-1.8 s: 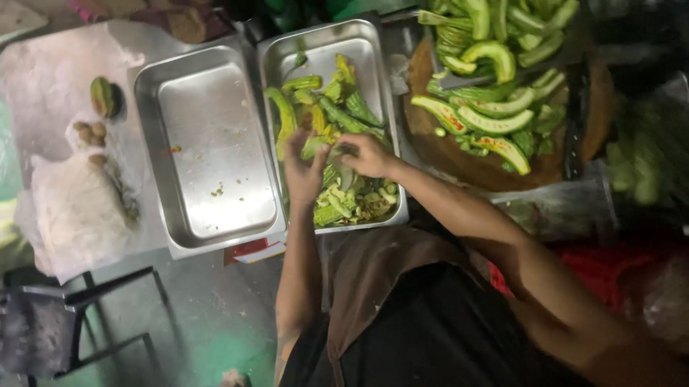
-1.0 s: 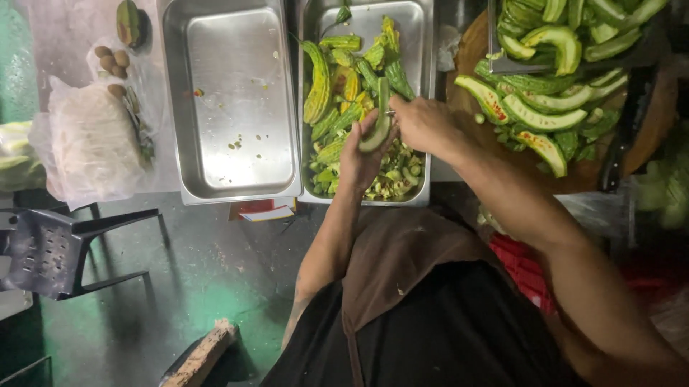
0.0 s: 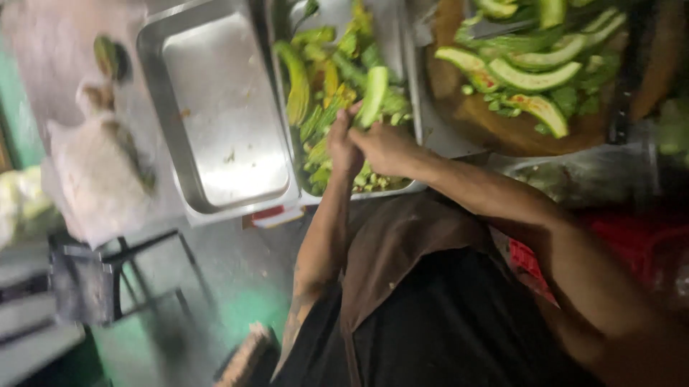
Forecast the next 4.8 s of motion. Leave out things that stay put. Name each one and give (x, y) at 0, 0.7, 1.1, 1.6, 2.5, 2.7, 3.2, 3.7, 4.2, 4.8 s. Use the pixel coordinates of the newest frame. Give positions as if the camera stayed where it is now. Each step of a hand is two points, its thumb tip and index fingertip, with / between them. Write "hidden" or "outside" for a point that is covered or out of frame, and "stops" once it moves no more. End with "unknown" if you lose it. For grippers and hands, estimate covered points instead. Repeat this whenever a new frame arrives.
short bitter gourd half: (372, 97) (430, 9) outside hidden hidden hidden hidden hidden hidden hidden
curved pale bitter gourd half: (534, 80) (534, 80) (534, 80) (564, 52) (390, 94) (387, 78) (394, 84) (395, 86) (384, 88) (400, 82)
left hand: (341, 110)/(360, 101) (410, 44)/(414, 15) outside (522, 100)/(535, 68) (391, 125)/(385, 101) (367, 99)/(373, 94) (367, 95)/(381, 90) (354, 100)/(379, 93) (352, 108)/(371, 92) (363, 80)/(387, 82)
right hand: (369, 152)/(344, 135) (397, 154)/(383, 123) (446, 161)/(438, 138) (454, 160)/(447, 150) (403, 99)/(414, 97) (400, 107)/(400, 107) (394, 129)/(389, 119) (394, 144)/(386, 130) (395, 124)/(392, 112) (385, 133)/(368, 119)

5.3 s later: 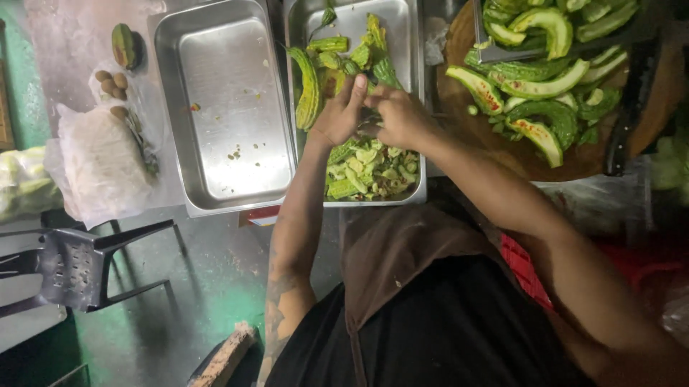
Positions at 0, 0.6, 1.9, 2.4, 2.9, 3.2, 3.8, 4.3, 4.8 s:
metal spoon: (371, 116) (384, 98) hidden hidden hidden hidden (379, 139) (432, 153) (482, 166)
curved pale bitter gourd half: (364, 95) (361, 98) (394, 101) (371, 95) (384, 96) (391, 99) (359, 84) (386, 65) outside
left hand: (369, 74)/(354, 82) (367, 128)/(347, 90) (360, 108)/(375, 95) (343, 105)/(350, 90) (364, 108)/(364, 89) (355, 99)/(371, 87) (336, 102)/(332, 79) (357, 75)/(356, 60) outside
right hand: (367, 129)/(366, 110) (364, 119)/(384, 83) (387, 136)/(376, 127) (378, 143)/(371, 138) (380, 137)/(379, 123) (383, 133)/(366, 114) (381, 143)/(373, 127) (390, 162)/(380, 149) (475, 172)/(471, 157)

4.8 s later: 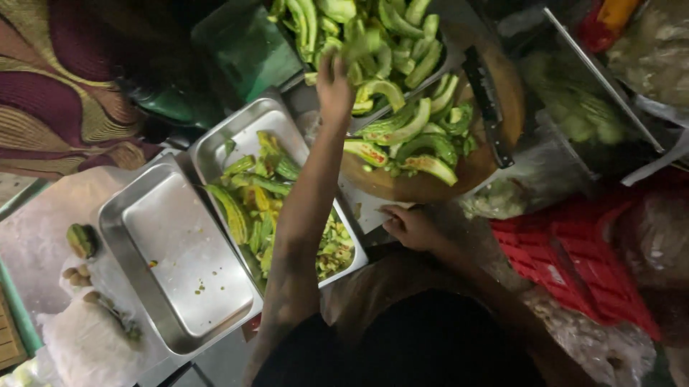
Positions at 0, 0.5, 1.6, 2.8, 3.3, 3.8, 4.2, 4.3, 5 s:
metal spoon: (390, 216) (422, 212) (334, 198) hidden hidden hidden hidden hidden hidden
red-seeded bitter gourd half: (366, 152) (361, 155) (339, 192) (299, 199) (290, 196) (287, 193) (289, 191) (297, 196) (314, 193)
left hand: (338, 59)/(335, 49) (338, 136)/(339, 133) (319, 219)/(312, 214) (277, 230)/(279, 217) (260, 234)/(262, 217) (255, 228)/(265, 209) (263, 233)/(260, 215) (262, 235)/(263, 215) (275, 221)/(286, 210)
right hand: (386, 224)/(379, 211) (409, 217)/(411, 207) (323, 215)/(319, 193) (307, 231)/(303, 225) (290, 249)/(288, 242) (289, 256)/(286, 253) (293, 241)/(288, 233) (294, 244)/(297, 239) (298, 247)/(279, 239)

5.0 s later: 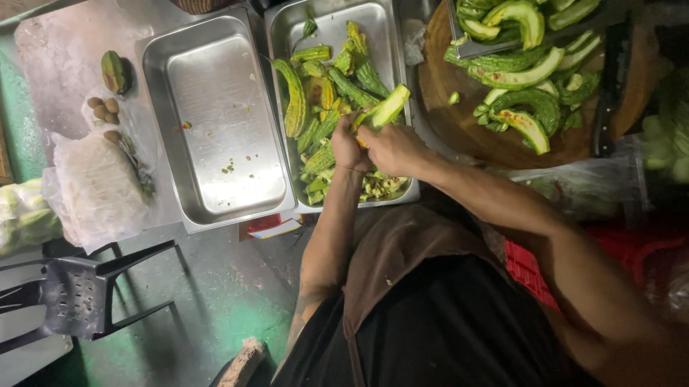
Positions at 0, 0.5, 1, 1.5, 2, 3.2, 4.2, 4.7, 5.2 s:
metal spoon: hidden hidden (361, 129) (369, 100) hidden hidden (575, 23) (552, 61) (529, 99)
red-seeded bitter gourd half: (388, 109) (358, 96) (339, 129) (343, 106) (357, 88) (401, 94) outside outside outside
long slender bitter gourd half: (521, 76) (521, 76) (521, 76) (521, 76) (521, 76) (521, 76) (534, 75) (530, 74) (489, 108)
left hand: (354, 115)/(366, 109) (349, 105)/(346, 101) (347, 139)/(329, 101) (349, 132)/(324, 108) (344, 113)/(340, 93) (384, 107)/(385, 95) (518, 88)/(518, 67) (497, 88)/(504, 78) (477, 119)/(472, 104)
right hand: (373, 149)/(356, 134) (375, 158)/(362, 147) (359, 130)/(347, 115) (364, 105)/(359, 95) (362, 118)/(355, 114) (399, 99)/(405, 109) outside (566, 30)/(577, 31) (512, 73)/(521, 65)

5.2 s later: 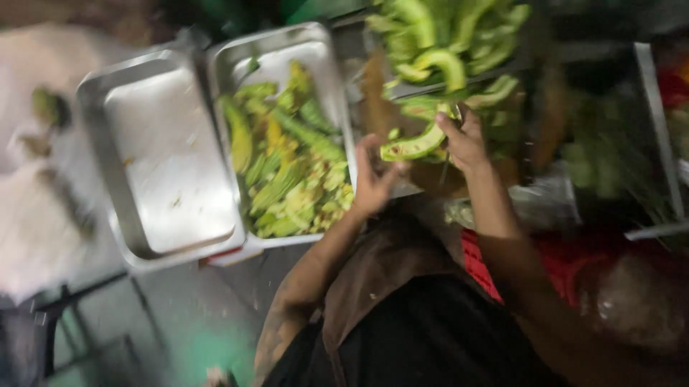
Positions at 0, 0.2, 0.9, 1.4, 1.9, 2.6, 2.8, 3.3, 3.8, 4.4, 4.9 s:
metal spoon: (453, 134) (379, 117) hidden hidden hidden hidden hidden (326, 161) (310, 131) (318, 198) (308, 156)
long slender bitter gourd half: (418, 143) (358, 153) (287, 142) (308, 143) (302, 141) (287, 155) (274, 158) (285, 157) (333, 181) (306, 154) (292, 168)
left hand: (400, 160)/(396, 145) (315, 159)/(357, 147) (271, 163)/(276, 151) (282, 162)/(291, 150) (287, 165)/(291, 152) (286, 164)/(285, 152) (270, 163)/(285, 156) (292, 181)/(278, 158) (333, 200)/(330, 186) (299, 178)/(275, 151) (295, 183)/(275, 163)
right hand: (436, 111)/(445, 103) (360, 126)/(360, 108) (307, 163)/(303, 154) (313, 195)/(309, 186) (316, 166)/(313, 157) (314, 196)/(308, 190) (306, 205)/(294, 200) (292, 176)/(300, 162) (299, 135)/(307, 132) (294, 177)/(294, 177) (304, 155)/(312, 156)

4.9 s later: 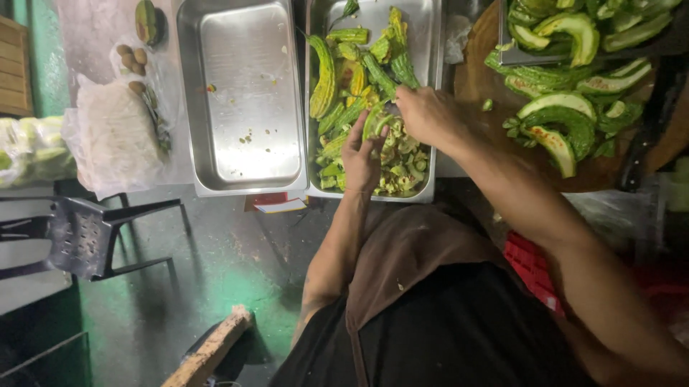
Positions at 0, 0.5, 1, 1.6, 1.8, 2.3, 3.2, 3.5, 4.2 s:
metal spoon: (398, 110) (440, 118) (435, 146) (442, 147) (445, 148) (451, 144) hidden hidden hidden
long slender bitter gourd half: (375, 121) (379, 107) (401, 97) (406, 92) (412, 106) (415, 99) (410, 114) (442, 127) outside
left hand: (379, 136)/(363, 111) (375, 119)/(371, 104) (372, 104)/(378, 90) (385, 100)/(386, 84) (385, 105)/(395, 90) (389, 104)/(398, 86) (391, 117)/(386, 100) (412, 127)/(420, 114) (412, 128)/(411, 108)
right hand: (396, 107)/(402, 111) (388, 107)/(394, 102) (386, 132)/(380, 130) (392, 119)/(386, 116) (393, 138)/(384, 130) (402, 125)/(394, 114) (419, 130)/(430, 113) (471, 137)/(469, 134) (665, 6)/outside

